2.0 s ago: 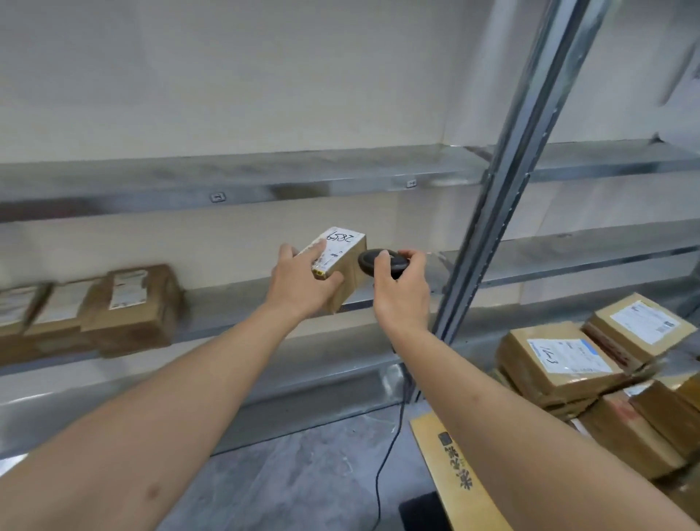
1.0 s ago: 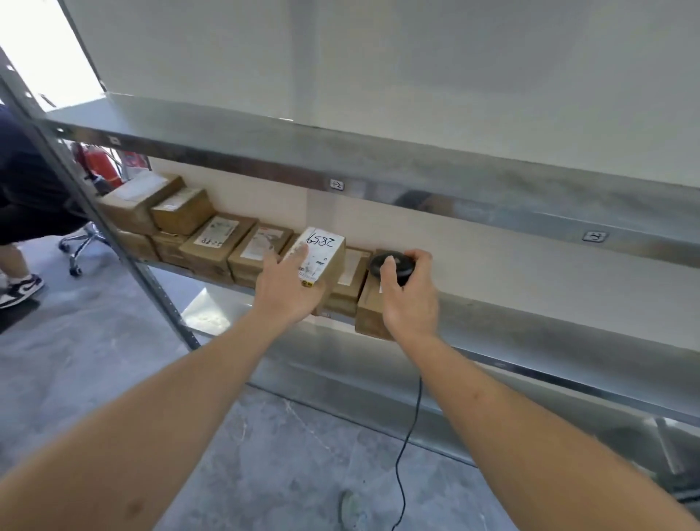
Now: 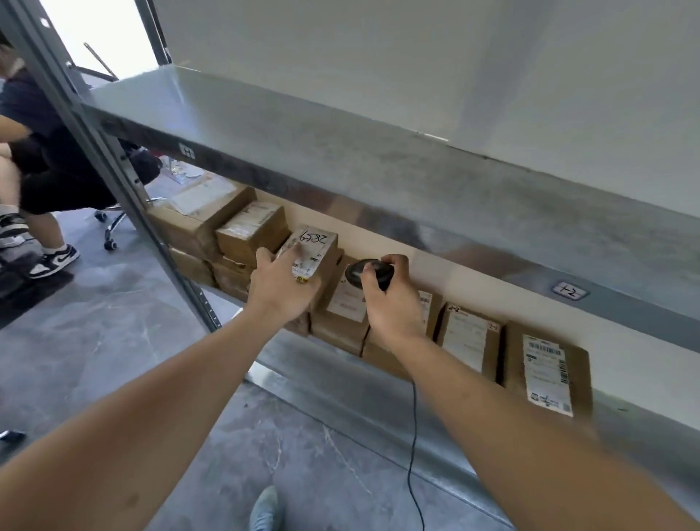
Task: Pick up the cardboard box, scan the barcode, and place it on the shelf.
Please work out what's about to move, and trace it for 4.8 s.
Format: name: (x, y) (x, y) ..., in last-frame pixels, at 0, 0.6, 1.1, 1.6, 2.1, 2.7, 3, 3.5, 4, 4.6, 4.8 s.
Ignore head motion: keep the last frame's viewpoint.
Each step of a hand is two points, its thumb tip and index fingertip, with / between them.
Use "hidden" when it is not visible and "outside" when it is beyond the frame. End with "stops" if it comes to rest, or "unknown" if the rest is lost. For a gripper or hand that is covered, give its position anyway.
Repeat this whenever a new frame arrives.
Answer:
black corded barcode scanner: (369, 274) (339, 261) (344, 268) (350, 267) (382, 289) outside hidden hidden hidden hidden hidden
small cardboard box marked 6532: (310, 258) (286, 235) (277, 228) (288, 234) (275, 245) (275, 245) hidden hidden hidden hidden hidden
left hand: (317, 275)/(302, 249) (298, 257)/(280, 229) (286, 244)/(281, 226) (292, 261)/(291, 238) (331, 294)/(336, 272) (463, 469)/(483, 424) outside unknown
right hand: (368, 264)/(381, 263) (338, 248)/(357, 253) (344, 258)/(359, 260) (351, 256)/(365, 258) (386, 278)/(402, 283) outside unknown

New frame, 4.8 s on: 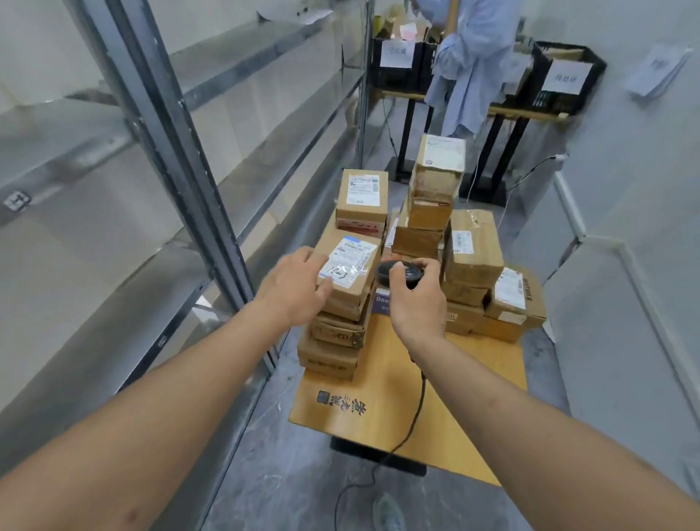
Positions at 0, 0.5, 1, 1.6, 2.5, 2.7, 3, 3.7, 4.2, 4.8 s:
black corded barcode scanner: (399, 274) (392, 252) (384, 259) (327, 275) (157, 333) (109, 353) (21, 413) outside outside outside
cardboard box with blue-striped label marked 1603: (346, 269) (342, 267) (333, 270) (272, 273) (87, 369) (48, 397) outside outside outside outside
left hand: (328, 277)/(324, 258) (335, 267)/(317, 255) (317, 272)/(304, 242) (246, 281)/(247, 241) (34, 398)/(2, 359) outside outside outside outside outside
right hand: (401, 263)/(411, 264) (396, 240)/(403, 245) (388, 249)/(395, 252) (326, 265)/(332, 260) (146, 321)/(174, 317) (91, 348)/(125, 340) outside/(38, 396) outside outside outside

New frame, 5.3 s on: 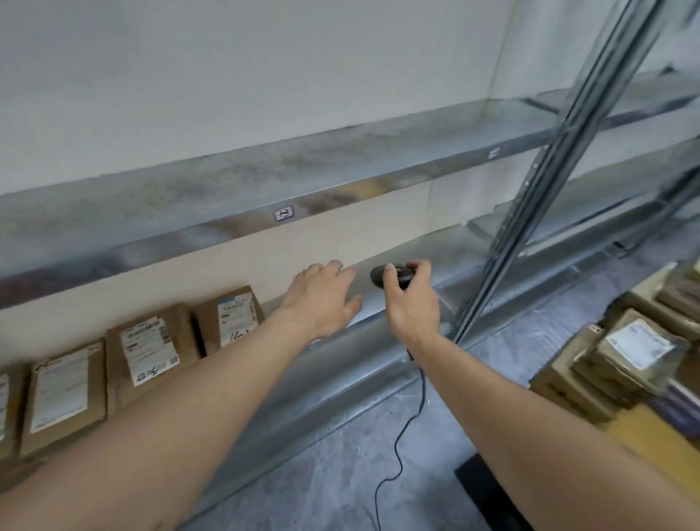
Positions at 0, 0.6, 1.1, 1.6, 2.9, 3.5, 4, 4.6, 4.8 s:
black corded barcode scanner: (392, 276) (677, 383) outside outside outside outside outside outside (652, 363)
crumpled cardboard box with white label: (638, 353) (638, 353) (638, 353) (638, 353) (674, 343) outside outside (631, 355) (555, 349)
left hand: (360, 297)/(352, 270) (605, 383)/(587, 344) outside (662, 366)/(652, 348) (648, 337)/(670, 313) (672, 309)/outside (687, 318)/outside (609, 359)/(618, 308) (530, 358)/(535, 304)
right hand: (393, 265)/(405, 271) (695, 372)/(697, 376) outside outside outside outside outside outside (667, 354)/(650, 345)

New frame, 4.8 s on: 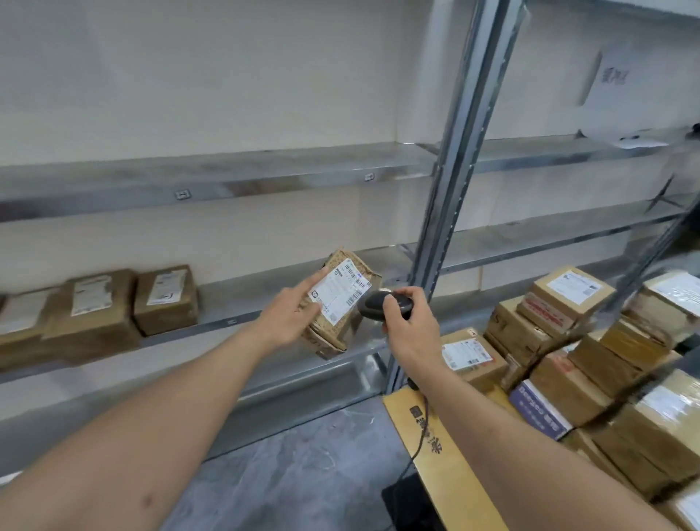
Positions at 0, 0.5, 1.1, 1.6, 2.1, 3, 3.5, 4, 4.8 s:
black corded barcode scanner: (384, 305) (250, 282) (253, 277) (257, 277) (248, 276) (278, 273) (354, 301) (463, 348) (480, 370)
crumpled cardboard box with white label: (339, 300) (224, 290) (223, 284) (227, 294) (216, 296) stops
left hand: (319, 303)/(330, 267) (193, 290)/(196, 256) (198, 279)/(196, 258) (220, 288)/(208, 277) (222, 298)/(218, 282) (247, 280)/(247, 271) (322, 305)/(328, 290) (418, 341)/(423, 326) (443, 348)/(448, 334)
right hand: (387, 297)/(389, 296) (247, 271)/(260, 276) (252, 266)/(263, 274) (252, 269)/(264, 275) (244, 269)/(255, 272) (279, 263)/(289, 270) (358, 290)/(368, 300) (470, 340)/(476, 352) (487, 361)/(494, 374)

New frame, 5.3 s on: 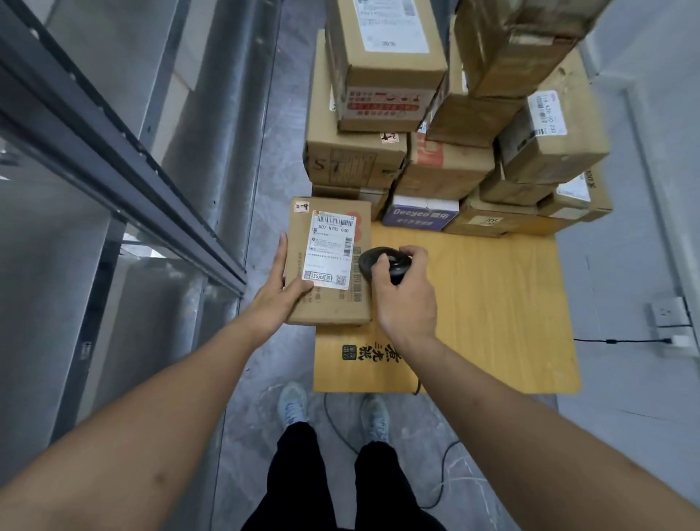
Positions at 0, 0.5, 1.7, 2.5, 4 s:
black corded barcode scanner: (384, 264) (369, 259) (337, 449) outside outside
cardboard box with white label and small corner sticker: (329, 261) (321, 263) outside outside outside
left hand: (310, 278)/(282, 231) (301, 287)/(271, 228) outside unknown
right hand: (386, 255)/(400, 251) (375, 247)/(387, 248) (379, 403)/(367, 383) outside outside

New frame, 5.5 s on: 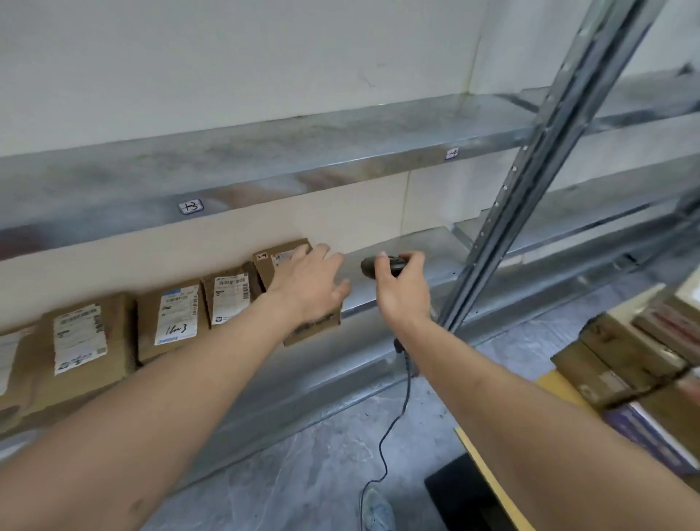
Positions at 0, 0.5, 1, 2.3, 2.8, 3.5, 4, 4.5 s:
black corded barcode scanner: (384, 266) (556, 374) outside outside outside outside outside outside
left hand: (349, 280)/(337, 261) (483, 372)/(474, 326) outside outside outside outside outside outside
right hand: (385, 252)/(397, 260) (566, 359)/(576, 368) outside outside outside outside outside outside

